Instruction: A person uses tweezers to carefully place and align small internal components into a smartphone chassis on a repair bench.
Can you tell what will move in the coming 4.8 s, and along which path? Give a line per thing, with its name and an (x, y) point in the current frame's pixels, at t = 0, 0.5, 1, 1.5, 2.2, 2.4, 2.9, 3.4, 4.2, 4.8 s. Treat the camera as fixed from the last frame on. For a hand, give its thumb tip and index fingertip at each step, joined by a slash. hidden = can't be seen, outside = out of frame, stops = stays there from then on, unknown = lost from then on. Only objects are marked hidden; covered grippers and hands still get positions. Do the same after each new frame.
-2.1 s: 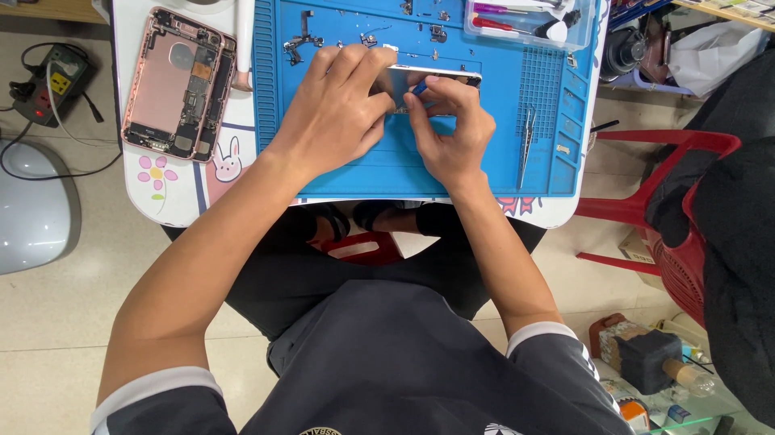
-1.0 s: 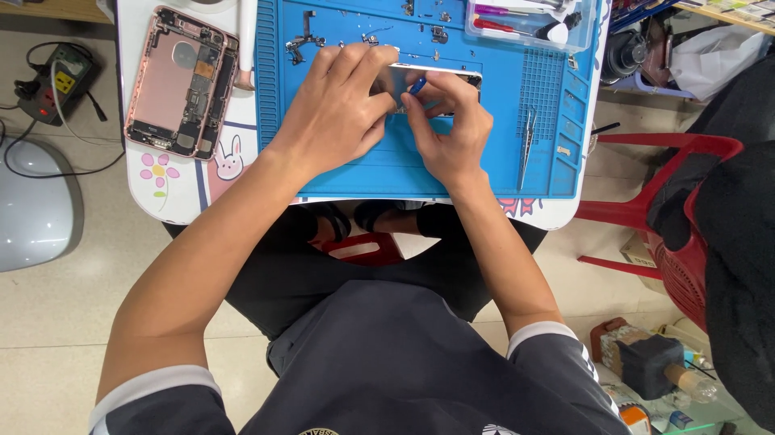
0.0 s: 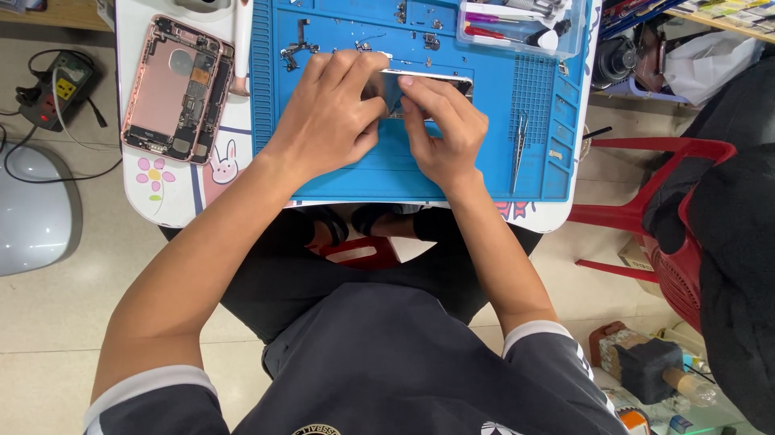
small blue screwdriver: (400, 103) (396, 105) (397, 106) (397, 107) (397, 107) (397, 108) (395, 107) (394, 106) (395, 105) (447, 92)
right hand: (409, 95)/(403, 86) (406, 96)/(400, 85) (400, 93)/(403, 83) (398, 93)/(402, 86) (398, 90)/(402, 88) (406, 95)/(400, 85) (397, 95)/(399, 87) (405, 95)/(396, 86) (399, 92)/(397, 87) (437, 93)/(457, 67)

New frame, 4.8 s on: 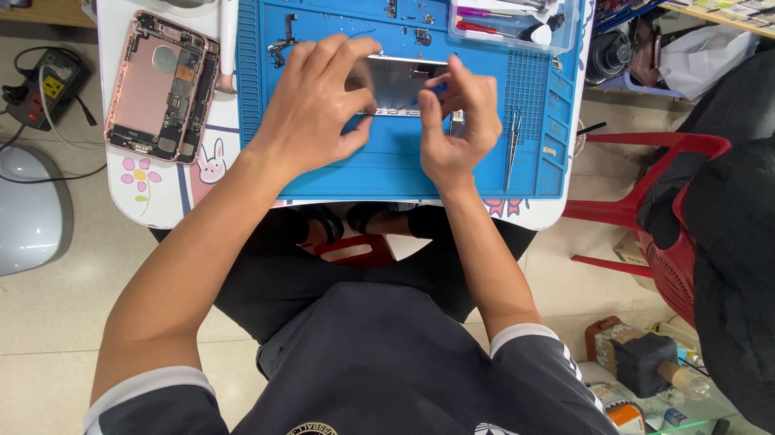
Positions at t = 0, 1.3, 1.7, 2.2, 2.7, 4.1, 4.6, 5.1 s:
small blue screwdriver: (438, 89) hidden (407, 147) (477, 139) (539, 132) stops
curved metal tweezers: (512, 150) (512, 150) (512, 150) (512, 150) (512, 150) (503, 162) (465, 181) (478, 186)
left hand: (369, 111)/(362, 109) (362, 101)/(379, 84) (361, 96)/(381, 83) (372, 89)/(389, 68) (371, 92)/(391, 66) (366, 102)/(364, 112) (373, 115)/(367, 113) (372, 96)/(353, 106)
right hand: (429, 90)/(449, 64) (401, 121)/(379, 114) (393, 136)/(384, 118) (584, 122)/(576, 106) (531, 146)/(531, 138) (482, 180)/(490, 162) (450, 177)/(447, 167) (458, 179)/(456, 173)

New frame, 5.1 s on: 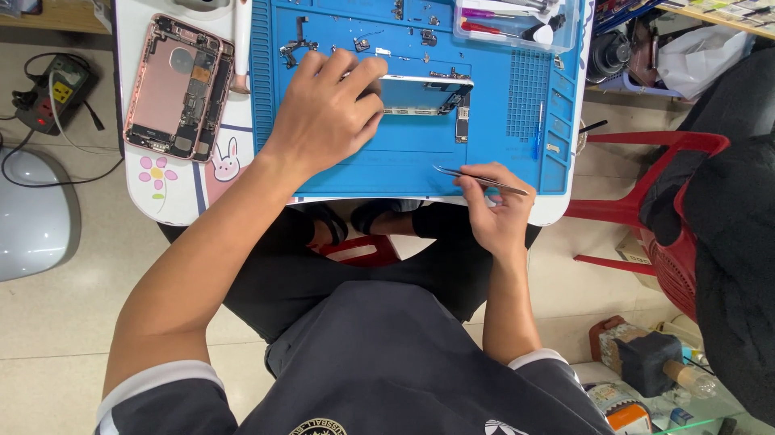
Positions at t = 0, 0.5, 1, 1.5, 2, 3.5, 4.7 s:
white phone screen assembly with metal backplate: (397, 95) (390, 107) (394, 125) (389, 133) (383, 128) (383, 98) (391, 105)
curved metal tweezers: (483, 181) (562, 155) (529, 64) outside outside (475, 94) (450, 122)
left hand: (380, 95)/(361, 104) (374, 103)/(380, 96) (399, 127)/(374, 115) (392, 134)/(353, 117) (390, 127)/(353, 111) (379, 79)/(390, 83) (390, 99)/(389, 107)
right hand: (464, 174)/(462, 169) (540, 145)/(548, 134) (504, 54)/(499, 49) outside outside (441, 88)/(438, 86) (417, 115)/(414, 118)

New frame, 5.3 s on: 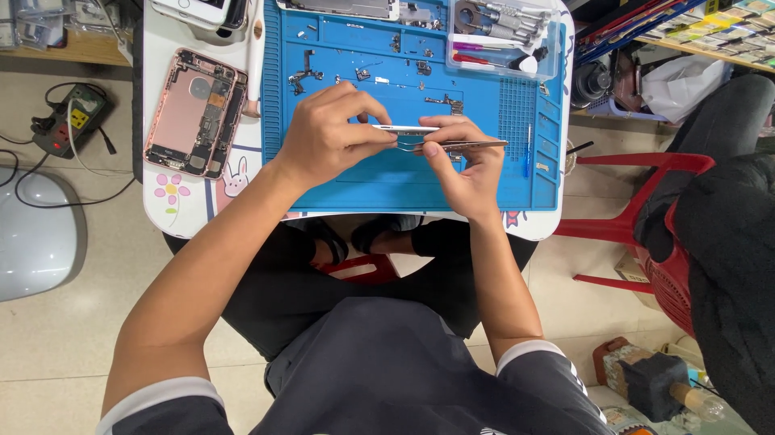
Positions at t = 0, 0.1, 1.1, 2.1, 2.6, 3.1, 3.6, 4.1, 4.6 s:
curved metal tweezers: (455, 145) (457, 146) (443, 164) (439, 156) (456, 158) (424, 141) (413, 135) stops
left hand: (397, 132)/(390, 142) (400, 140)/(396, 140) (400, 140)/(397, 139) (400, 142)/(397, 139) (374, 121)/(365, 140) (372, 118)/(373, 94) (373, 124)/(374, 100) stops
right hand: (425, 140)/(424, 142) (429, 145)/(427, 142) (415, 155)/(416, 156) (417, 152)/(416, 146) (442, 153)/(435, 148) (407, 137)/(401, 139) (400, 134)/(397, 135) stops

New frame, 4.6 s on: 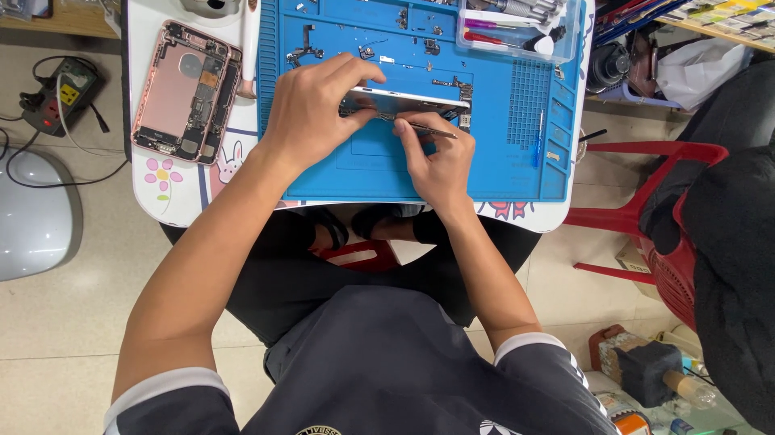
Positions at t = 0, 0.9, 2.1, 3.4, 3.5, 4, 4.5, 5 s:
small blue screwdriver: (539, 139) (539, 139) (539, 139) (547, 149) (528, 140) (426, 135) (415, 123) (404, 106)
curved metal tweezers: (418, 127) (420, 127) (526, 155) (496, 157) stops
right hand: (401, 121)/(397, 122) (404, 121)/(401, 122) (511, 146)/(518, 127) (548, 155)/(548, 155) (525, 149)/(533, 146) (414, 134)/(412, 122) (408, 126)/(420, 106) (401, 108)/(415, 93)

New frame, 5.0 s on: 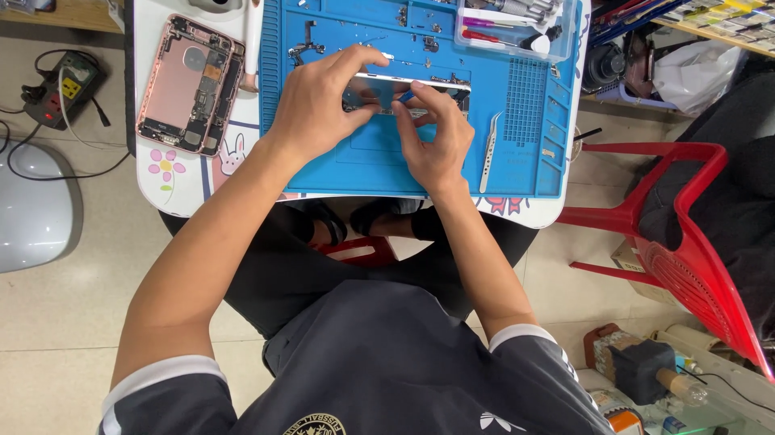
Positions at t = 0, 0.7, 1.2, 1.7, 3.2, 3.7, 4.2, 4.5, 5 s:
small blue screwdriver: (403, 99) (403, 102) (399, 102) (398, 102) (429, 104) stops
left hand: (376, 104)/(384, 66) (377, 103)/(382, 73) (379, 102)/(383, 71) (378, 102)/(382, 70) (397, 118)/(385, 106) (395, 114)/(386, 109) (395, 112)/(385, 109) (396, 111)/(385, 109) (399, 128)/(387, 96)
right hand: (400, 103)/(414, 88) (398, 106)/(415, 94) (396, 106)/(412, 94) (394, 107)/(407, 96) (422, 106)/(456, 97) stops

